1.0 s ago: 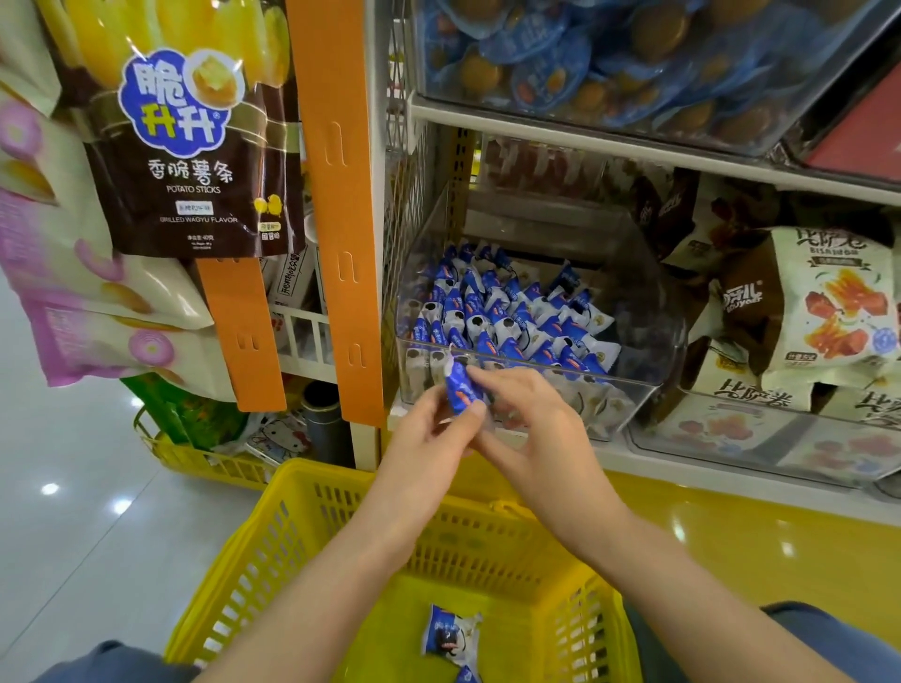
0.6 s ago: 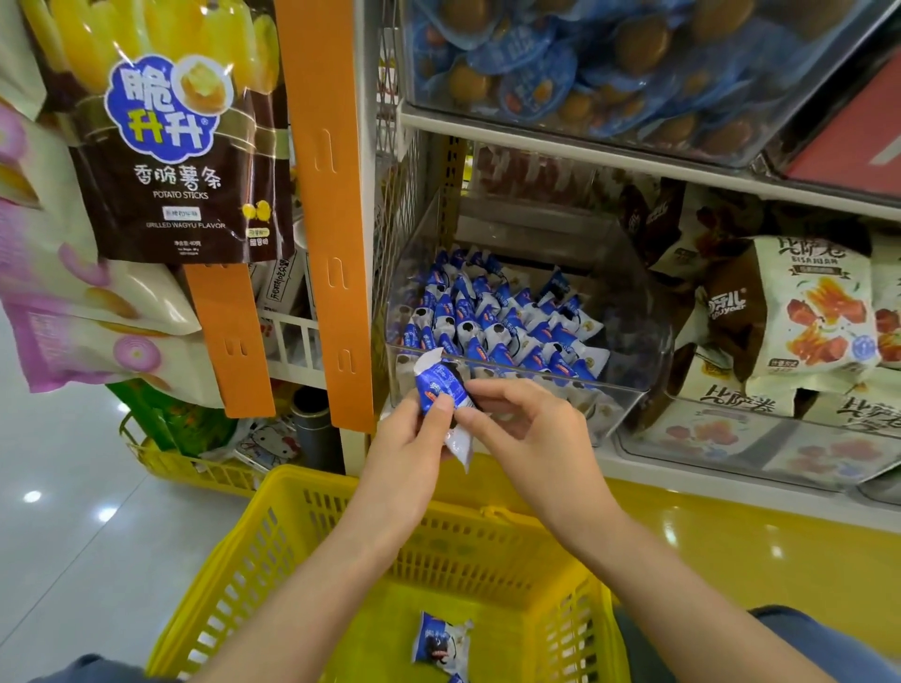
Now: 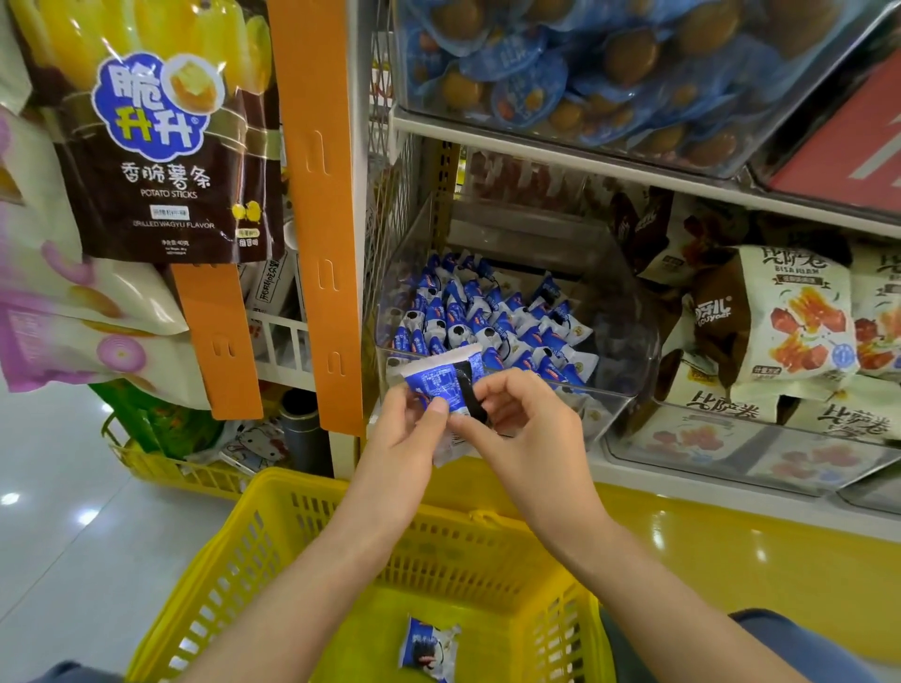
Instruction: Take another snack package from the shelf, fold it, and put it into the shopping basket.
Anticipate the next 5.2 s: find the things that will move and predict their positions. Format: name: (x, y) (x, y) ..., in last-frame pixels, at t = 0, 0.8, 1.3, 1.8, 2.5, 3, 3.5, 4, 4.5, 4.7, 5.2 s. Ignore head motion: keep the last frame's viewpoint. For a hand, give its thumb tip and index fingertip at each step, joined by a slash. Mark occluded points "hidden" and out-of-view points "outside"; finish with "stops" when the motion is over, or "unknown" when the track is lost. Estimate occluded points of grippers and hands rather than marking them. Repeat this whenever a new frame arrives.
small blue and white cookie packet: (448, 390) (456, 385) (538, 238) hidden hidden (483, 287) (461, 363) (482, 374) (512, 296) (550, 257) (540, 281)
left hand: (450, 391)/(458, 378) (434, 363)/(467, 346) (457, 340)/(463, 341) (456, 354)/(452, 370) (457, 354)/(457, 376) (450, 328)/(441, 290) (451, 358)/(453, 327) (470, 393)/(472, 343) (471, 329)/(470, 294) (473, 338)/(478, 323) (466, 357)/(462, 373)
right hand: (441, 418)/(463, 397) (439, 418)/(424, 409) (538, 236)/(547, 241) (520, 274)/(521, 282) (539, 266)/(536, 280) (502, 244)/(494, 253) (490, 349)/(479, 332) (493, 385)/(483, 348) (514, 301)/(516, 286) (553, 250)/(562, 246) (540, 281)/(547, 275)

